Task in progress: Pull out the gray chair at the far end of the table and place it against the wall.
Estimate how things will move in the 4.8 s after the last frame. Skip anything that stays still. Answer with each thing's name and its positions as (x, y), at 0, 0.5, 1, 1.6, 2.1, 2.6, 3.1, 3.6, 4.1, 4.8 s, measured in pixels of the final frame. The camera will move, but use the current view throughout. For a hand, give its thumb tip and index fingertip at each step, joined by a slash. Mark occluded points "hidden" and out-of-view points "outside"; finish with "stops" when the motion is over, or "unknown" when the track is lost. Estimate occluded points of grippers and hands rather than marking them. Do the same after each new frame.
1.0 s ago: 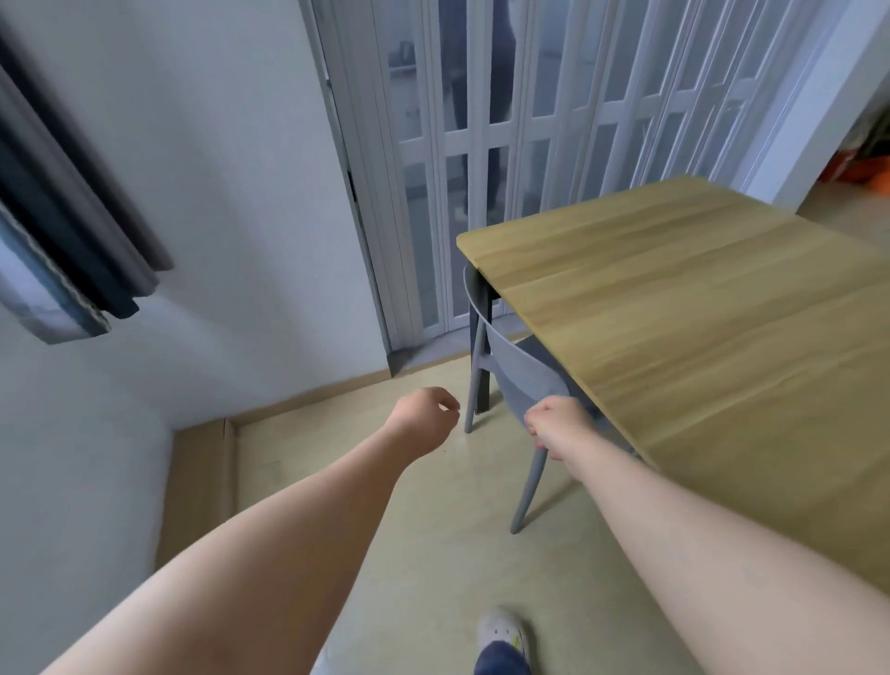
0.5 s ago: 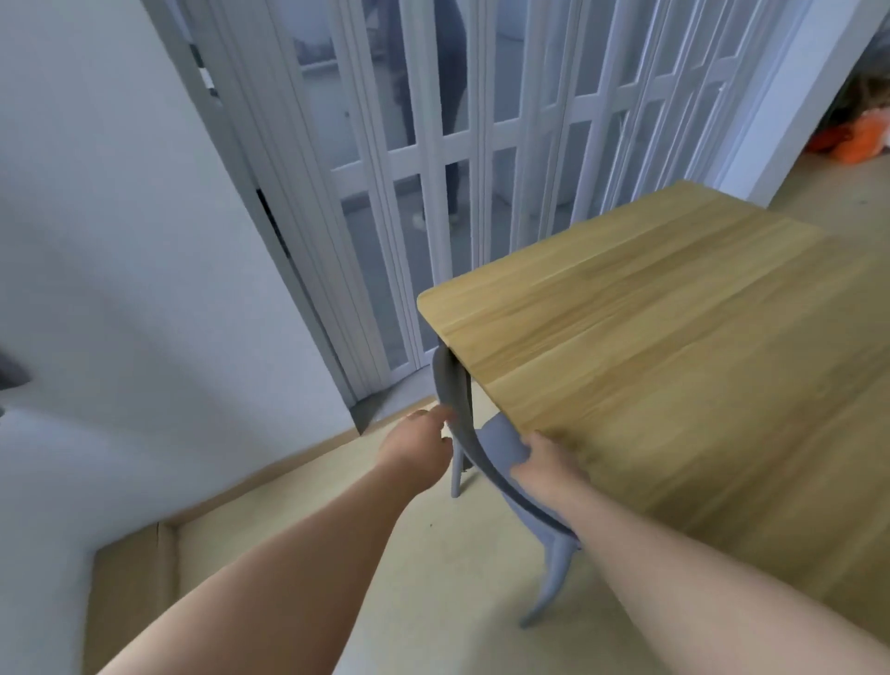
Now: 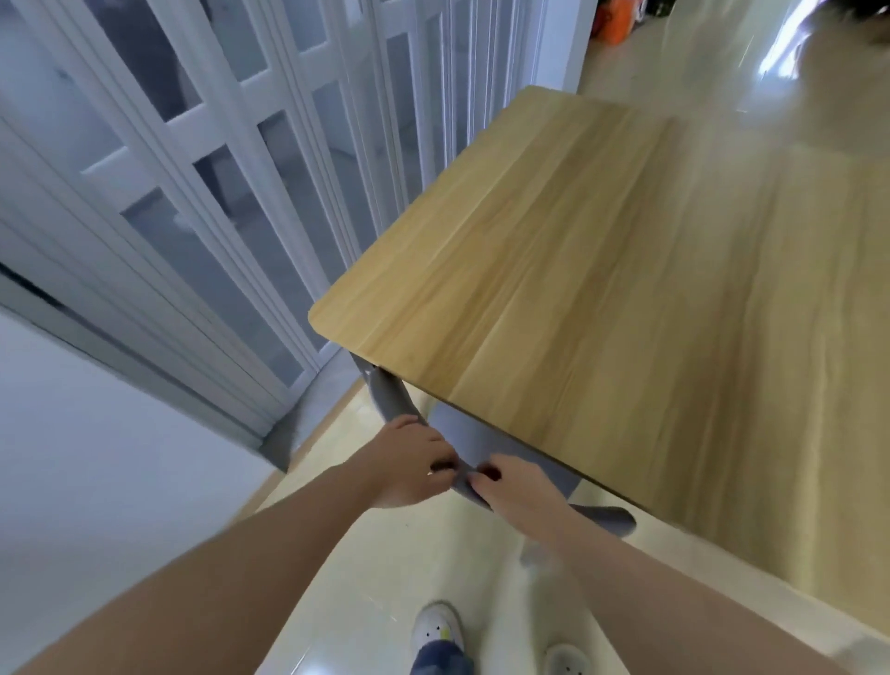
gray plastic chair: (470, 443) (486, 446) (498, 475) (494, 531) outside outside outside outside outside outside
left hand: (456, 461)/(452, 469) (420, 496)/(437, 489) (483, 603)/(497, 596) outside outside outside unknown
right hand: (468, 472)/(494, 499) (522, 520)/(508, 514) (603, 618)/(582, 610) outside outside outside unknown

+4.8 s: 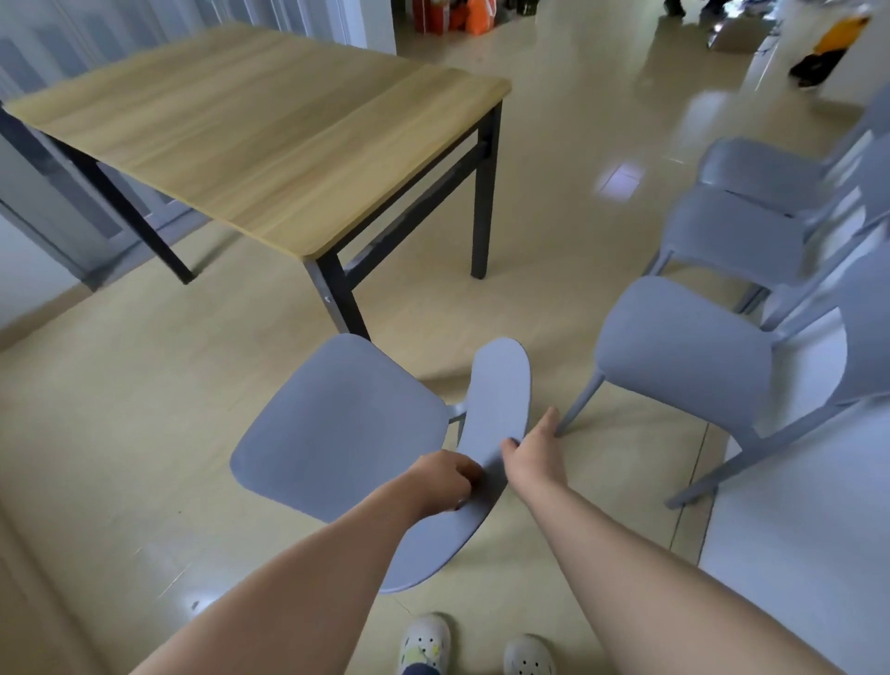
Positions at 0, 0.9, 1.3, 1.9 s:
gray plastic chair: (382, 443) (526, 526) (676, 599) (710, 615)
left hand: (446, 492)/(482, 490) (601, 525)/(615, 534) (747, 595)/(768, 607) (779, 620)/(796, 632)
right hand: (513, 443)/(537, 416) (723, 563)/(746, 588) outside outside

